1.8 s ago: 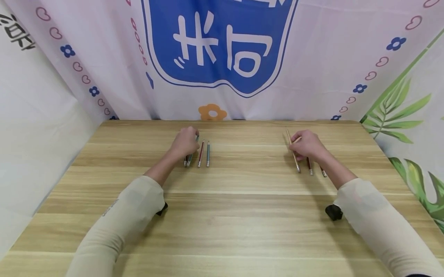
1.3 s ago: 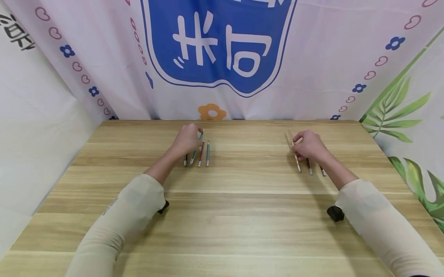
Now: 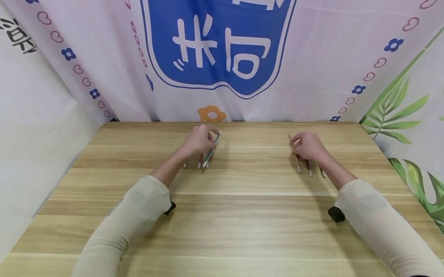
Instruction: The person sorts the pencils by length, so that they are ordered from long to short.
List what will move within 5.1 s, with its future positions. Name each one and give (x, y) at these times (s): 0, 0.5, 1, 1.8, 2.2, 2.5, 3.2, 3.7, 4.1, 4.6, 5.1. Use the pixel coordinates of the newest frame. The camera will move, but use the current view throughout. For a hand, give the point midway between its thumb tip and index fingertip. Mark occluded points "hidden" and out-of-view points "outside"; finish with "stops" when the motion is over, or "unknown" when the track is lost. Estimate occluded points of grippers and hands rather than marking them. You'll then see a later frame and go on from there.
longer teal pencil: (212, 148) (225, 151) (239, 152) (253, 154) (259, 154) (264, 156) (272, 155) (276, 154) (280, 154) stops
left hand: (210, 140) (223, 142) (237, 143) (251, 144) (257, 146) (261, 147) (268, 146) (272, 144) (275, 144) stops

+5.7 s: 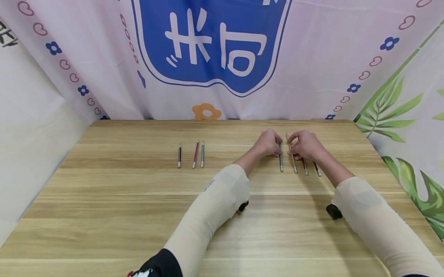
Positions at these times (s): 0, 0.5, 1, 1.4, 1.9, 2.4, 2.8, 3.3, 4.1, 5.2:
left hand: (276, 148) (277, 146) (277, 146) (277, 146) (275, 148) (268, 146) (261, 146) (256, 145) (236, 142) (210, 142)
right hand: (281, 148) (282, 148) (282, 147) (282, 147) (281, 148) (280, 149) (281, 149) (282, 148) (270, 145) (240, 150)

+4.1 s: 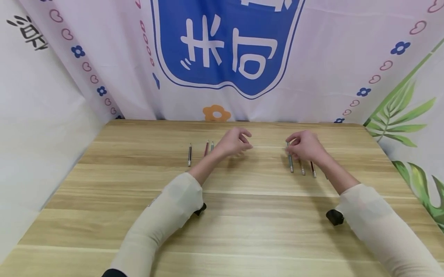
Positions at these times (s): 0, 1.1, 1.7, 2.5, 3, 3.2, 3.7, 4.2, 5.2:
short red pencil: (206, 150) (206, 150) (206, 150) (206, 150) (206, 150) (206, 150) (206, 150) (201, 154) (198, 155)
left hand: (245, 142) (220, 142) (211, 142) (198, 140) (190, 138) (189, 139) (188, 140) (188, 140) (183, 136)
right hand: (279, 147) (249, 150) (235, 151) (217, 148) (207, 147) (204, 146) (200, 143) (198, 147) (191, 149)

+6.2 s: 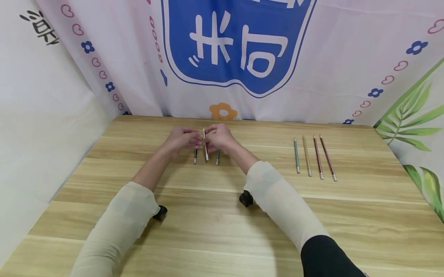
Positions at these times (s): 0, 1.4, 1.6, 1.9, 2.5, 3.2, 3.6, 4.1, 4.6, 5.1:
short red pencil: (205, 145) (232, 143) (237, 143) (247, 145) (262, 148) (277, 149) (283, 150) (288, 152) stops
left hand: (193, 133) (212, 138) (212, 141) (212, 143) (215, 143) stops
right hand: (198, 137) (225, 135) (229, 136) (239, 137) (253, 140) (267, 141) (274, 142) (278, 144) stops

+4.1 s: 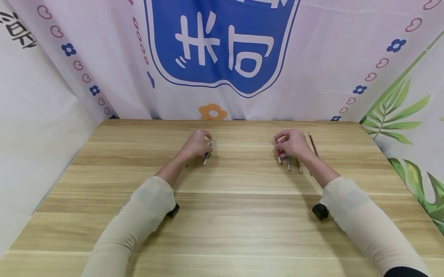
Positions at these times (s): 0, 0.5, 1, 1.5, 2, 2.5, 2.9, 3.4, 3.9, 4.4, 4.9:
short teal pencil: (208, 152) (208, 153) (209, 153) (214, 153) (218, 154) (226, 154) (234, 155) (242, 155) (247, 154) (254, 154) (260, 153)
left hand: (206, 145) (206, 145) (207, 145) (211, 145) (216, 144) (223, 144) (231, 146) (239, 147) (244, 147) (250, 147) (256, 145)

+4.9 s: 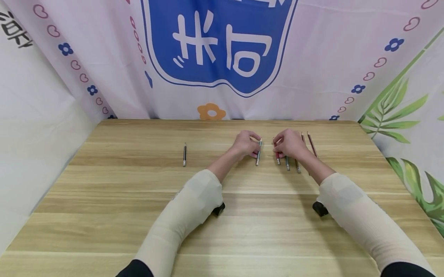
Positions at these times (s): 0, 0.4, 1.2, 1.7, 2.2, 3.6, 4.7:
short teal pencil: (259, 152) (264, 151) (268, 151) stops
left hand: (255, 144) (259, 144) (262, 144) (262, 144) (264, 146) (261, 146) (233, 146)

